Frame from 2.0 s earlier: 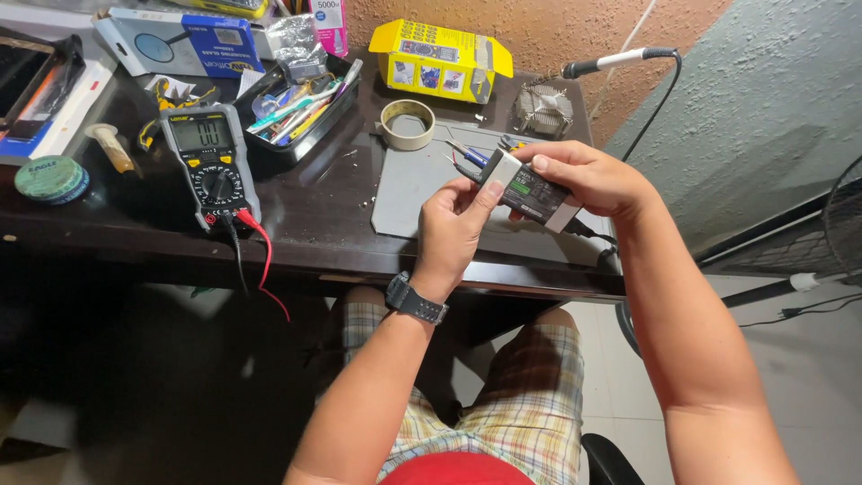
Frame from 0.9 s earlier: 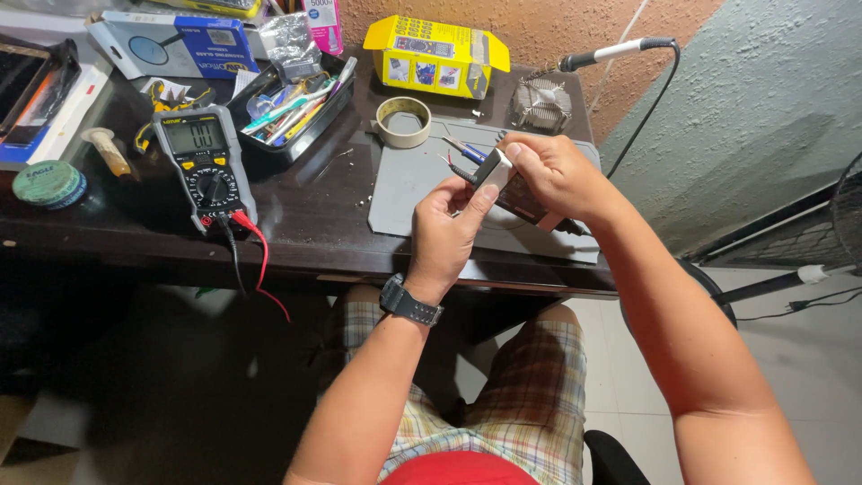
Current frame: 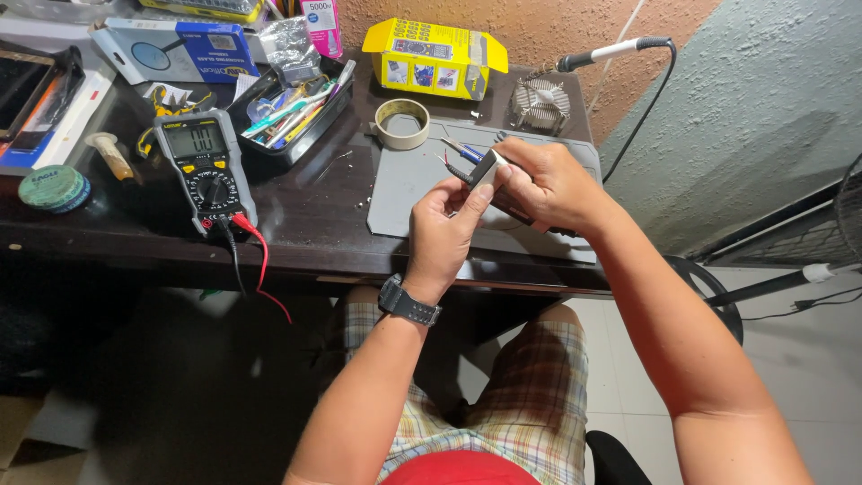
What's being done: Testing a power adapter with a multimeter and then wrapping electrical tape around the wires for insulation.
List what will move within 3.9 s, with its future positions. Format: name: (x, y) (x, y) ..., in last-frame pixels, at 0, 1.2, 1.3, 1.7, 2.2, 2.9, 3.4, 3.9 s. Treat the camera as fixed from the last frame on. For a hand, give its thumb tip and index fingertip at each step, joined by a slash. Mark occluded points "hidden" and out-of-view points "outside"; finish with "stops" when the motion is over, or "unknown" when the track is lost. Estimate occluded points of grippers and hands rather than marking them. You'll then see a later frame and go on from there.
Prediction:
left hand: (488, 188)/(480, 184) (500, 198)/(486, 186) (497, 197)/(484, 186) (492, 197)/(481, 188) (492, 195)/(481, 184) (485, 189)/(481, 191) (465, 178)/(466, 187) (459, 179)/(460, 190)
right hand: (504, 171)/(490, 172) (504, 162)/(488, 171) (505, 162)/(487, 176) (509, 166)/(486, 168) (510, 174)/(482, 161) (507, 163)/(484, 158) (542, 161)/(513, 178) (550, 200)/(531, 186)

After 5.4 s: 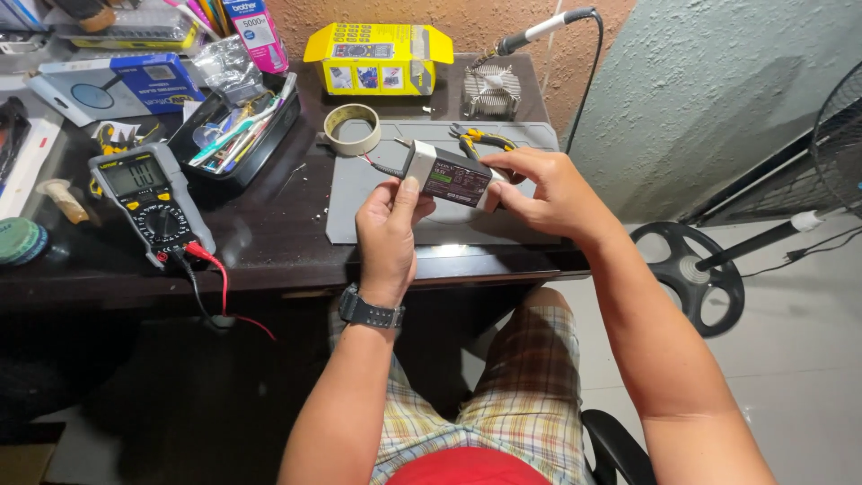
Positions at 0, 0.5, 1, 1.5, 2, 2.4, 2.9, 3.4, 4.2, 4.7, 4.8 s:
left hand: (412, 177)/(414, 182) (409, 177)/(414, 180) (410, 177)/(414, 180) (409, 177)/(415, 179) (409, 176)/(415, 179) (406, 176)/(413, 180) (407, 176)/(414, 180) (405, 172)/(408, 164) (413, 169)/(409, 189) stops
right hand: (490, 186)/(478, 164) (491, 188)/(478, 165) (482, 204)/(474, 165) (490, 181)/(468, 161) (491, 180)/(469, 162) (487, 201)/(471, 163) (475, 197)/(467, 165) (474, 193)/(469, 157) (483, 183)/(468, 168) stops

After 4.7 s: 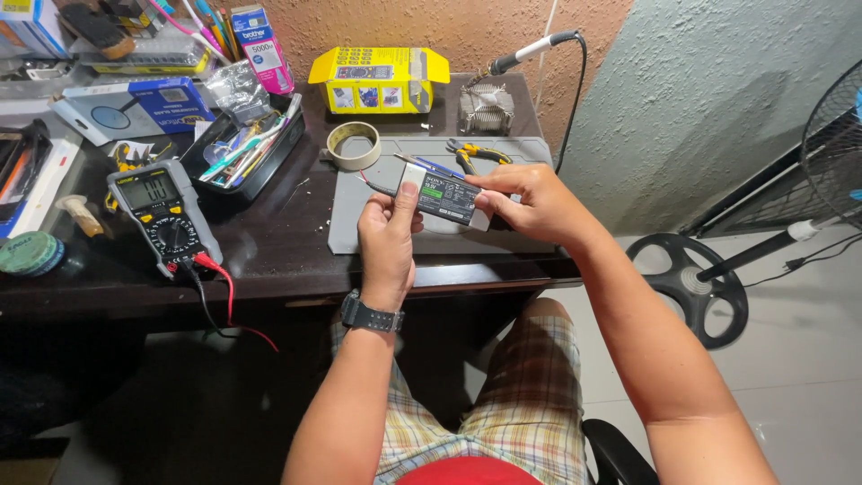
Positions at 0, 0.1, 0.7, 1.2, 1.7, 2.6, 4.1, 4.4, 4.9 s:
black power adapter with taped ends: (446, 197) (446, 197) (444, 198) (444, 206) (464, 204) (445, 210) (475, 187) (499, 183) (457, 211)
left hand: (409, 183)/(406, 201) (408, 184)/(407, 201) (415, 189)/(406, 179) (445, 215)/(411, 176) (465, 230)/(436, 173) (420, 192)/(425, 178) (456, 214)/(432, 175) (411, 214)/(415, 220) (396, 289)/(420, 310)
right hand: (477, 196)/(463, 181) (477, 196)/(464, 180) (467, 215)/(464, 188) (470, 238)/(460, 188) (481, 220)/(481, 178) (470, 224)/(479, 195) (494, 213)/(491, 163) (523, 208)/(515, 163) (486, 235)/(474, 190)

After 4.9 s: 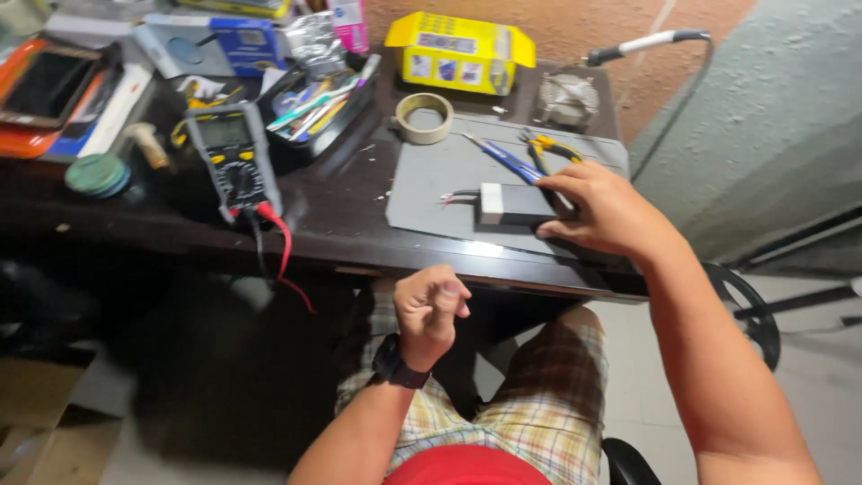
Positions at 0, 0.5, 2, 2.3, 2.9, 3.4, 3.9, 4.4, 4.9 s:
red multimeter probe with lead: (284, 260) (284, 260) (314, 313) (312, 320) (317, 393) (353, 354) (374, 292) (406, 308) (400, 292)
black multimeter probe with lead: (260, 251) (260, 251) (257, 316) (295, 318) (262, 374) (334, 343) (349, 286) (378, 295) (347, 258)
left hand: (452, 275)/(469, 301) (425, 295)/(431, 313) (316, 281)/(335, 275) (311, 317)/(309, 262) (289, 301)/(328, 290) (381, 338)/(398, 309) (396, 296)/(396, 246) (398, 278)/(401, 259) (349, 239)/(356, 222)
right hand: (542, 235)/(539, 186) (520, 230)/(512, 182) (340, 329)/(336, 277) (350, 302)/(337, 301) (320, 379)/(330, 321) (398, 329)/(397, 316) (402, 281)/(388, 278) (414, 288)/(395, 271) (413, 272)/(400, 255)

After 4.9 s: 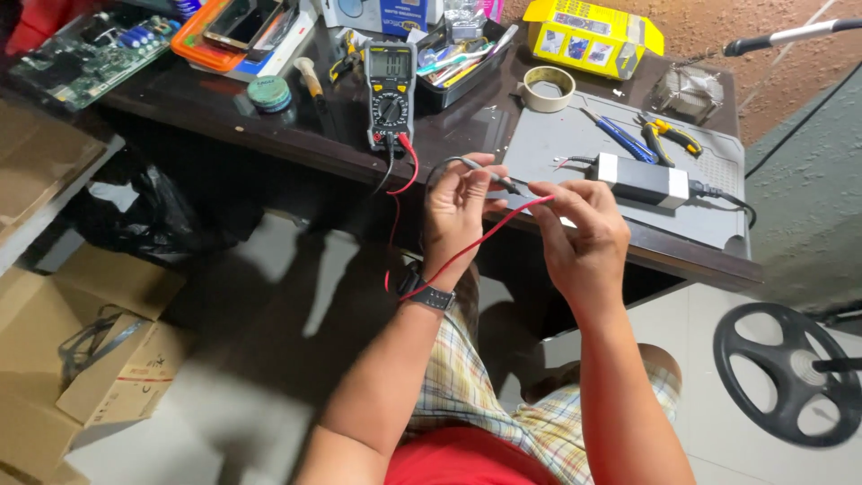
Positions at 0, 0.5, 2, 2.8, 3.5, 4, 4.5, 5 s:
red multimeter probe with lead: (545, 202) (594, 236) (591, 196) (589, 197) (588, 197) (588, 195) (585, 197) (583, 200)
black multimeter probe with lead: (492, 175) (474, 175) (536, 165) (532, 170) stops
left hand: (483, 170)/(490, 157) (489, 174)/(476, 170) (547, 161)/(559, 155) stops
right hand: (540, 203)/(536, 183) (574, 225)/(581, 213) (580, 187)/(577, 175) (578, 190)/(575, 178) (576, 191)/(574, 178) (574, 191)/(572, 177) (571, 193)/(571, 178) (568, 195)/(567, 181)

